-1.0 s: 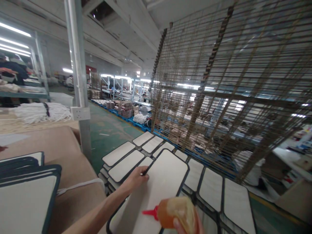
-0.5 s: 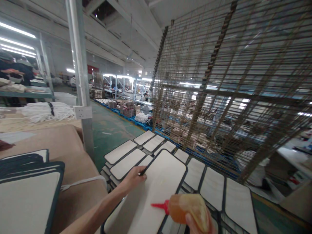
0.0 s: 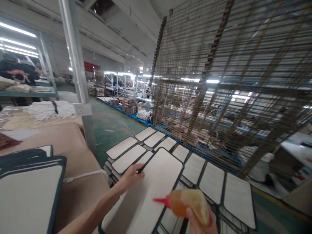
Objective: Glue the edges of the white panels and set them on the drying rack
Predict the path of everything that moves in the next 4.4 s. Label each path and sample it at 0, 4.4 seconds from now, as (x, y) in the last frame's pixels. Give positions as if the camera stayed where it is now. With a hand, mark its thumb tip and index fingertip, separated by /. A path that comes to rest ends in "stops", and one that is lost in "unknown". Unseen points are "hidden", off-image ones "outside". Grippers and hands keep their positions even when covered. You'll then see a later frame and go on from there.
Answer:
glue squeeze bottle with red nozzle: (185, 203) (181, 167)
white panel with dark edging: (28, 200) (85, 225)
left hand: (144, 176)/(146, 175) (92, 188)/(85, 200)
right hand: (190, 206)/(199, 199) (184, 165)/(178, 165)

